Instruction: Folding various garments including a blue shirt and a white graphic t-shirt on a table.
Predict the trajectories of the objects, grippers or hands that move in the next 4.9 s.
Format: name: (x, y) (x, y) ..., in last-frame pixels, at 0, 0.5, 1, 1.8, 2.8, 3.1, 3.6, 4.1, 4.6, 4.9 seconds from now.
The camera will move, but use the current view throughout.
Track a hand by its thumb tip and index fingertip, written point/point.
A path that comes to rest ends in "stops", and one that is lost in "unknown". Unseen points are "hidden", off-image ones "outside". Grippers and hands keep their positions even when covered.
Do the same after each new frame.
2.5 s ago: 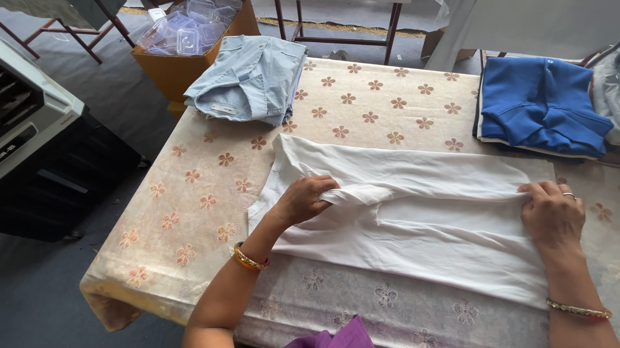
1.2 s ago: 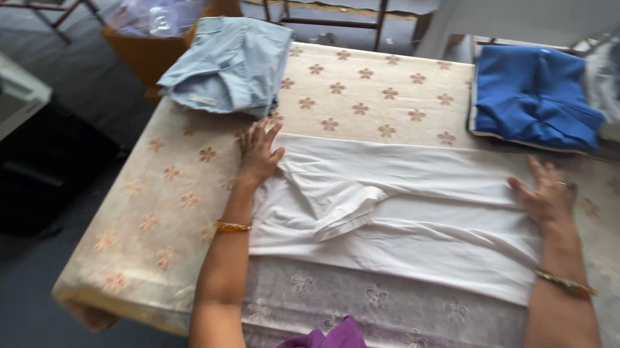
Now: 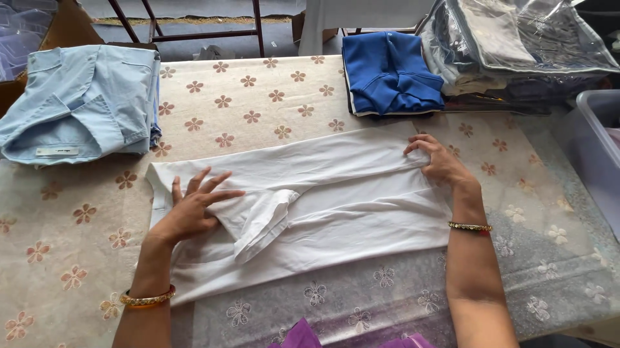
white t-shirt: (305, 208) (303, 208) (300, 209) (314, 204) (323, 203) stops
left hand: (206, 219)/(241, 194) (216, 197)/(225, 191) (205, 174)/(213, 165) (192, 185)/(197, 162) (206, 213)/(208, 216) (193, 201)/(198, 201) (212, 200)/(212, 198) (211, 198)/(215, 187) (207, 195)/(212, 192) (207, 203)/(211, 196)
right hand: (428, 171)/(406, 155) (422, 159)/(419, 154) (360, 169)/(357, 150) (397, 154)/(401, 132) (282, 236)/(283, 236) (270, 251)/(243, 241) (282, 202)/(276, 197) (282, 211)/(280, 205) (270, 233)/(270, 203) (259, 240)/(265, 207)

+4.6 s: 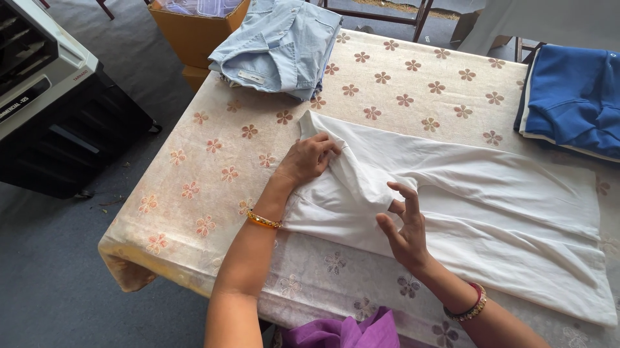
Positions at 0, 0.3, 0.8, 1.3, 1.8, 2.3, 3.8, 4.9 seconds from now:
white t-shirt: (449, 212) (444, 210) (445, 210) (442, 210) (441, 213) (438, 206) (419, 203) (439, 206)
left hand: (330, 157)/(336, 155) (326, 163)/(331, 159) (327, 164)/(334, 158) (321, 166)/(321, 161) (312, 173)/(322, 174) (363, 206)/(378, 174) (313, 189)/(314, 170) (313, 216)/(310, 171)
right hand: (382, 212)/(391, 185) (366, 214)/(385, 187) (373, 214)/(383, 192) (373, 216)/(379, 195) (360, 245)/(355, 228) (420, 224)/(414, 221) (573, 263)/(586, 246) (400, 189)/(392, 183)

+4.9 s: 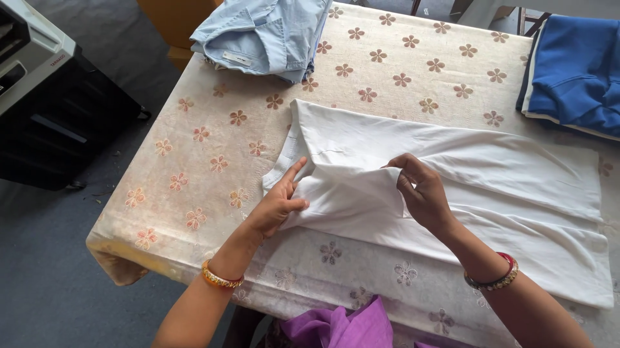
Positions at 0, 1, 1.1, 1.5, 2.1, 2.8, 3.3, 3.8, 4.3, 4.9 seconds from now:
white t-shirt: (438, 193) (396, 204) (399, 204) (395, 200) (406, 187) (429, 196) (432, 195) (428, 194) (413, 193) (399, 185)
left hand: (308, 206)/(305, 159) (309, 149)/(302, 117) (305, 142)/(302, 108) (298, 122)/(276, 102) (300, 90)/(297, 75) (311, 138)/(298, 108) (309, 144)/(300, 111) (300, 128)/(299, 133) (311, 133)/(295, 133) (309, 142)/(290, 134)
right hand: (398, 177)/(390, 170) (560, 206)/(550, 194) (568, 205)/(557, 199) (578, 175)/(581, 164) (581, 155)/(599, 150) (565, 206)/(565, 205) (572, 207)/(560, 201) (568, 207)/(561, 203) (578, 206)/(574, 203) (570, 214)/(567, 207)

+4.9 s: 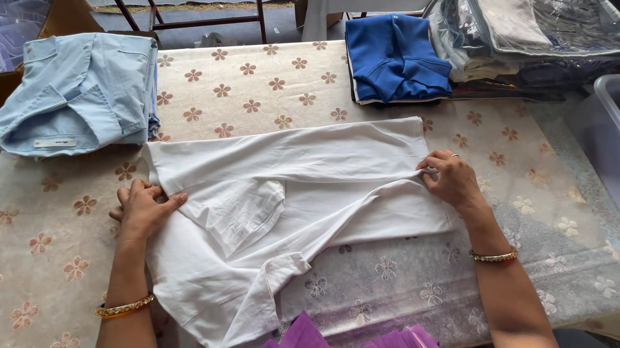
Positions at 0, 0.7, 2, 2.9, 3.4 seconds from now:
white t-shirt: (291, 205) (309, 203) (300, 209) (311, 198) (302, 195)
left hand: (190, 199)/(168, 197) (203, 193)/(205, 167) (197, 256)/(223, 232) (219, 203)/(220, 181) (219, 231)/(219, 190)
right hand: (425, 174)/(421, 170) (371, 156)/(376, 129) (372, 207)/(353, 191) (234, 258)/(234, 252) (286, 281)/(265, 262)

